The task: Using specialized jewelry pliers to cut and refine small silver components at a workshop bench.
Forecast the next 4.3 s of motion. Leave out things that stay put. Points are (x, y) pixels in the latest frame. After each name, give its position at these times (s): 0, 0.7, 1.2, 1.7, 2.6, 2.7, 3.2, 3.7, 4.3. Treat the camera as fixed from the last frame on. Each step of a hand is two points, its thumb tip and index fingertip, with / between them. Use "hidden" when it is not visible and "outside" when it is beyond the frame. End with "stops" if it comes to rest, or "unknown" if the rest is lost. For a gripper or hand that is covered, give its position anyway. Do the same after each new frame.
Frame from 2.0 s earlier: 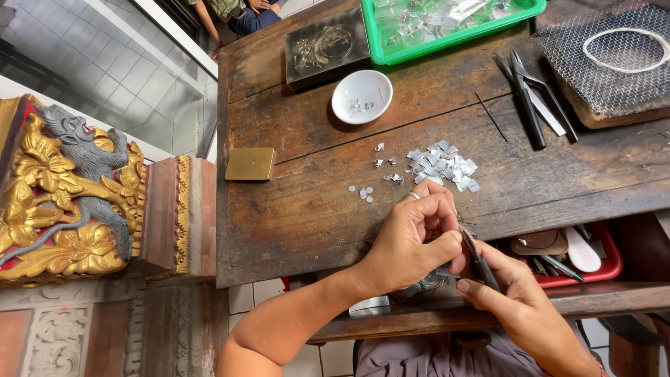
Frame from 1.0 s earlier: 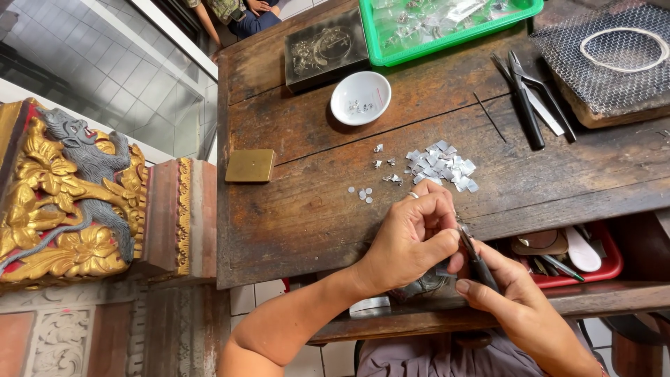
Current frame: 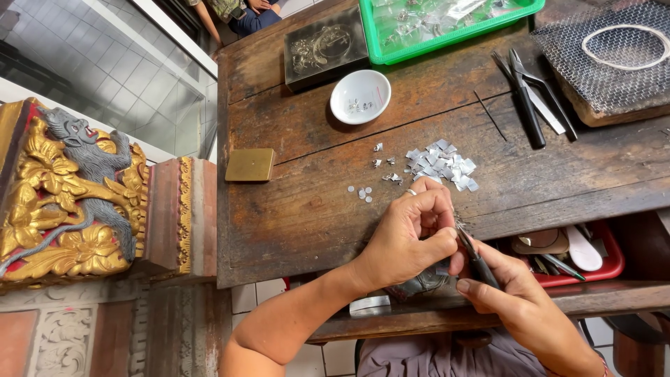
black-handled jewelry snips: (479, 266) (481, 262) (497, 260) (493, 257) (503, 254) (515, 251) (532, 262) (526, 273) (520, 271)
small silver disc: (456, 229) (456, 225) (447, 196) (446, 194) (448, 191) (445, 189) hidden hidden hidden
left hand: (454, 233)/(446, 236) (453, 230)/(445, 232) (441, 198)/(430, 182) (445, 203)/(427, 181) (447, 193)/(432, 183) (446, 192)/(434, 182) (458, 198)/(457, 177) (484, 198)/(483, 196) (441, 205)/(432, 199)
right hand: (458, 282)/(452, 276) (461, 282)/(457, 278) (473, 279)/(477, 273) (470, 277)/(474, 269) (477, 272)/(480, 264) (488, 270)/(491, 259) (501, 277)/(505, 268) (494, 284)/(499, 279) (490, 285)/(494, 279)

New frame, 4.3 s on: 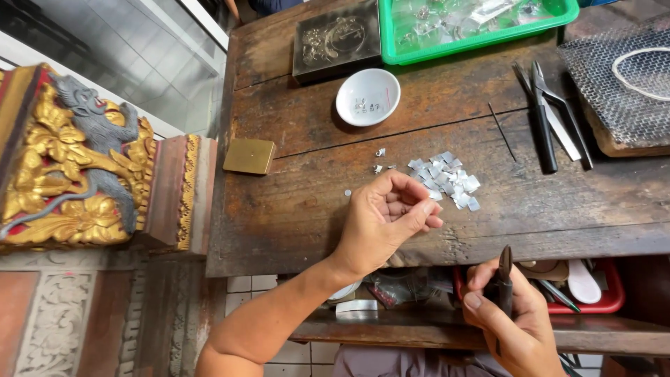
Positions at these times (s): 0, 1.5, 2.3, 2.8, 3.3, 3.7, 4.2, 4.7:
black-handled jewelry snips: (504, 287) (491, 279) (487, 280) (487, 281) (545, 241) (477, 173) (461, 191) (459, 194)
small silver disc: hidden (431, 208) (430, 202) (433, 200) (423, 183) (411, 170) (408, 176) (410, 179)
left hand: (432, 207)/(425, 200) (431, 210)/(432, 204) (426, 204)/(427, 199) (430, 207)/(423, 191) (426, 196)/(416, 176) (409, 177)/(405, 169) (414, 182)/(400, 159) (415, 186)/(397, 161)
right hand: (469, 296)/(475, 290) (460, 286)/(467, 277) (455, 287)/(461, 279) (454, 288)/(460, 279) (505, 239)/(515, 226) (467, 170)/(455, 146) (457, 189)/(440, 165) (460, 193)/(435, 168)

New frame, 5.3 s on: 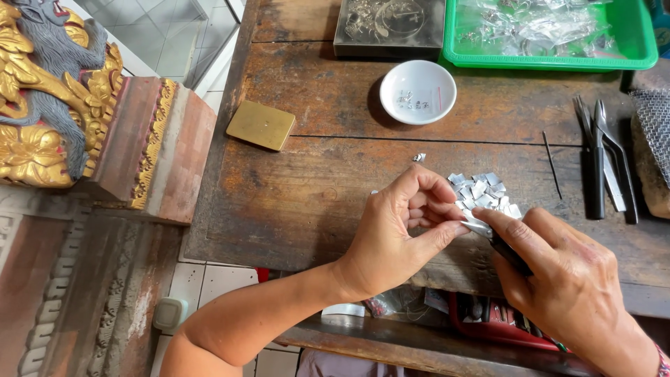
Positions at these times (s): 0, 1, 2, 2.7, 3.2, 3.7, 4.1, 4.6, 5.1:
black-handled jewelry snips: (502, 245) (503, 248) (506, 253) (504, 254) (502, 254) (518, 242) stops
small silver disc: (463, 222) (465, 224) (470, 230) (469, 227) (468, 227) (465, 223) (455, 210) (469, 219) (460, 217)
left hand: (467, 229)/(450, 204) (467, 232)/(450, 209) (468, 236)/(456, 207) (460, 233)/(451, 209) (461, 231)/(452, 210) (462, 231)/(459, 205) (452, 214)/(452, 198) (469, 232)/(473, 208) (467, 233)/(461, 210)
right hand: (504, 244)/(479, 210) (503, 250)/(480, 217) (509, 256)/(483, 216) (509, 260)/(485, 219) (507, 263)/(485, 221) (517, 250)/(500, 209) (516, 243)/(502, 205) (511, 244)/(499, 210) (513, 245)/(498, 211)

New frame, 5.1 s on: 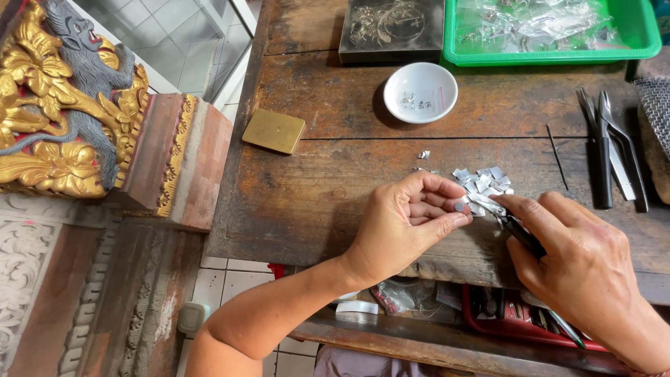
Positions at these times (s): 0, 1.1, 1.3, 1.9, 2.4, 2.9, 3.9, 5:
black-handled jewelry snips: (516, 227) (505, 236) (506, 237) (502, 238) (501, 237) (538, 219) (524, 220) (518, 219)
small silver disc: (460, 206) (463, 212) (464, 213) (462, 212) (462, 211) (469, 210) hidden (401, 219)
left hand: (467, 221)/(460, 199) (466, 221)/(452, 195) (464, 220)/(453, 196) (466, 222)/(452, 195) (461, 219)/(451, 195) (464, 220)/(454, 195) (454, 206)/(452, 193) (415, 237)/(390, 145)
right hand: (515, 232)/(499, 200) (504, 233)/(485, 203) (504, 233)/(485, 204) (506, 243)/(483, 206) (507, 247)/(484, 208) (536, 225)/(523, 187) (529, 234)/(514, 194) (520, 227)/(500, 192)

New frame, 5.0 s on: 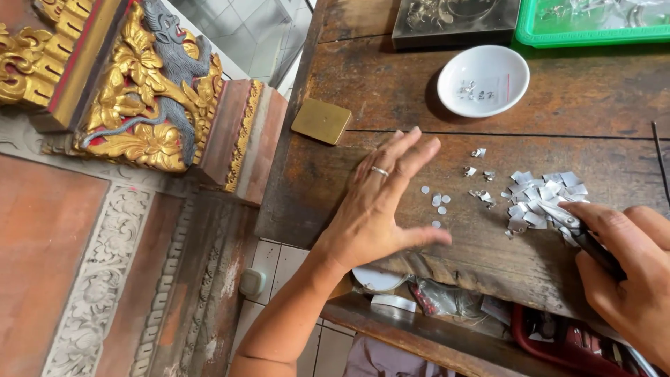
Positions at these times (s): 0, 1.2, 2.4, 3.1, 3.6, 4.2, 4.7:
black-handled jewelry snips: (586, 240) (609, 237) (595, 237) (590, 245) (588, 246) (584, 245) (619, 259)
small silver square: hidden hidden hidden hidden hidden (503, 240) (553, 214)
left hand: (450, 244)/(432, 143) (548, 219)/(552, 203) (509, 225)/(501, 223) (515, 232)/(517, 231) (528, 238)/(504, 227) (502, 246)/(490, 234) (561, 208)/(545, 206)
right hand: (588, 249)/(567, 206) (606, 251)/(606, 213) (593, 248)/(588, 209) (590, 254)/(582, 214) (589, 252)/(582, 215) (582, 257)/(578, 216) (573, 263)/(570, 228)

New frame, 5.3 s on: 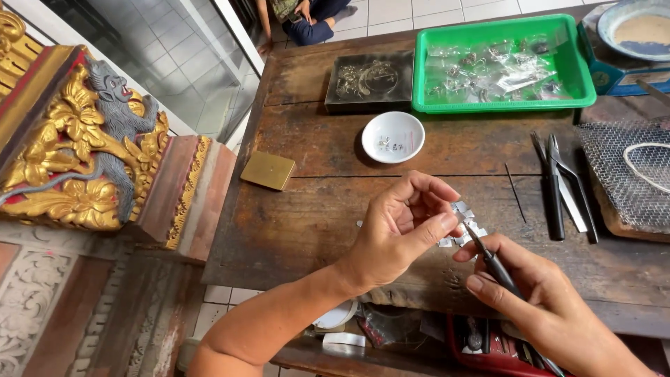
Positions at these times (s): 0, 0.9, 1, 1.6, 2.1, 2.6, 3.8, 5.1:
black-handled jewelry snips: (494, 265) (494, 265) (494, 265) (489, 266) (483, 272) (484, 274) (484, 276) (478, 281)
small silver square: (459, 215) (459, 224) (459, 223) (457, 225) (452, 234) (452, 234) (452, 237) (428, 243)
left hand: (453, 220)/(454, 203) (445, 230)/(452, 222) (455, 234)/(452, 236) (456, 233)/(450, 236) (448, 238)/(438, 247) (450, 240)/(437, 247) (447, 238)/(439, 247) (420, 250)/(418, 246)
right hand: (469, 280)/(456, 266) (467, 282)/(461, 277) (465, 281)/(460, 276) (463, 282)/(458, 277) (459, 289)/(453, 284) (461, 291)/(452, 284) (465, 298)/(460, 296) (452, 296)/(448, 286)

